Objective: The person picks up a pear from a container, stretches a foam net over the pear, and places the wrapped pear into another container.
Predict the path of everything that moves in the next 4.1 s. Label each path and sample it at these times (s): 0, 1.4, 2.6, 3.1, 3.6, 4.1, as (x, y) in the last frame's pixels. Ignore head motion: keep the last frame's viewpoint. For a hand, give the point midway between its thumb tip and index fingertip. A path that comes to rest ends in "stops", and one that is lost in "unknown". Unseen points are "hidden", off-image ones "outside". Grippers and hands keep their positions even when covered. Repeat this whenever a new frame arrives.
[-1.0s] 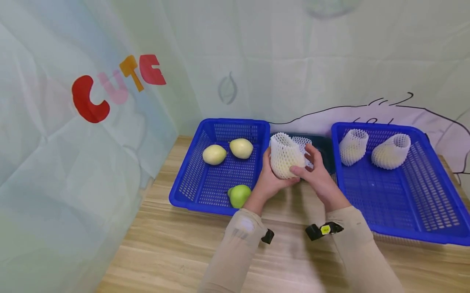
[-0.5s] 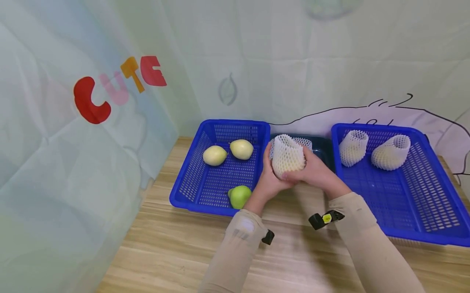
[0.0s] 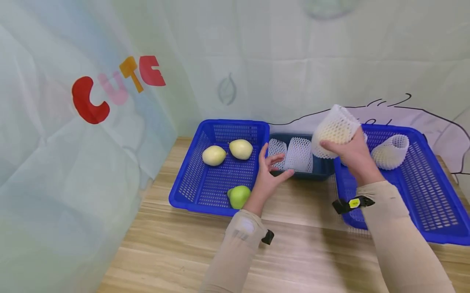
pear wrapped in white foam net: (335, 132) (359, 169) stops
left hand: (269, 156) (257, 159) (257, 159) (257, 160) (258, 160) (226, 117)
right hand: (323, 133) (344, 168) (344, 169) (356, 145) (323, 169) (324, 169)

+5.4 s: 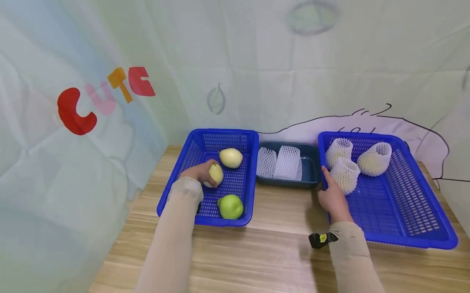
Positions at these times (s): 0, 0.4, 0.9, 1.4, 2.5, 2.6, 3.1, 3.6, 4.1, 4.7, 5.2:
yellow pear: (214, 174) (225, 160) (242, 152) (262, 149) (296, 160) (295, 163) (295, 184) (295, 194) (292, 197) stops
left hand: (209, 173) (220, 159) (236, 150) (255, 148) (288, 157) (287, 161) (287, 181) (285, 192) (283, 197) (284, 194) (258, 164)

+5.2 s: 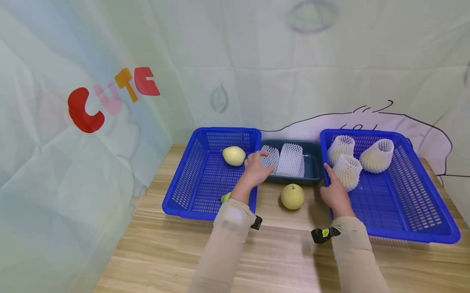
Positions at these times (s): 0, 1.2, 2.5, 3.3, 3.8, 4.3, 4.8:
yellow pear: (292, 196) (292, 196) (292, 196) (292, 196) (292, 196) (292, 196) (285, 181)
white foam net sleeve: (290, 160) (281, 157) (266, 158) (262, 144) (257, 151) (252, 151) (247, 152)
left hand: (261, 161) (253, 170) (258, 160) (255, 144) (246, 146) (242, 145) (241, 147)
right hand: (316, 175) (287, 156) unknown

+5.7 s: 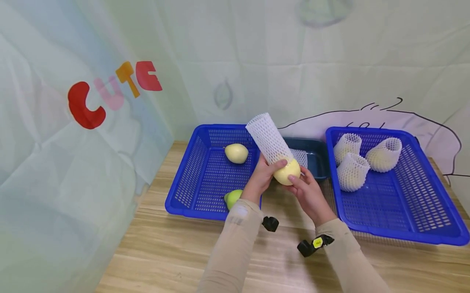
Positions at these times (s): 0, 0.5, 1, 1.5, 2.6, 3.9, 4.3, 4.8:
yellow pear: (287, 171) (291, 168) (292, 167) (292, 165) (292, 163) (289, 158) (290, 155) (308, 149)
white foam net sleeve: (269, 142) (280, 146) (286, 153) (287, 153) (297, 152) (294, 150) (295, 150) (318, 144)
left hand: (272, 152) (282, 161) (287, 167) (287, 167) (282, 160) (275, 155) (274, 156) (276, 152)
right hand: (283, 170) (291, 163) (291, 159) (292, 159) (292, 160) (291, 156) (286, 152) (300, 143)

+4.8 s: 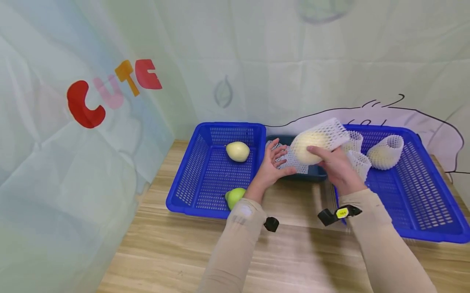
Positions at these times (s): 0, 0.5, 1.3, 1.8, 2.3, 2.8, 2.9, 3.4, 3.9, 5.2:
yellow pear: (309, 146) (397, 164) (385, 176) stops
white foam net sleeve: (319, 142) (408, 158) (391, 172) stops
yellow pear: (238, 151) (238, 151) (238, 151) (238, 151) (238, 151) (240, 150) (240, 150) (243, 152) (245, 140) (297, 146)
left hand: (277, 150) (274, 144) (247, 135) (229, 126) (214, 142) (225, 148) (225, 148) (231, 150) (235, 138) (285, 144)
right hand: (301, 141) (388, 156) (384, 173) (360, 145) (322, 168) (322, 169) (322, 169) (322, 170) (323, 170) (325, 166)

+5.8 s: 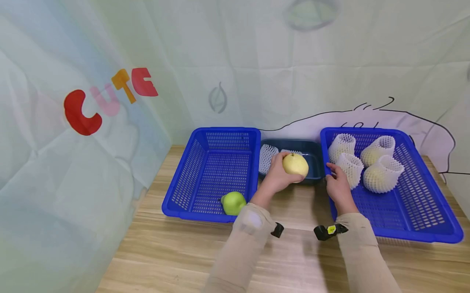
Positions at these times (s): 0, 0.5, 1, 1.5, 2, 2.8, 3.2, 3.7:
yellow pear: (295, 167) (296, 185) (295, 192) stops
left hand: (286, 165) (287, 183) (286, 192) (286, 192) (287, 192) (257, 155) (254, 164) (254, 166)
right hand: (319, 169) (319, 169) (319, 169) (319, 169) (319, 169) (319, 169) (309, 149) (289, 156)

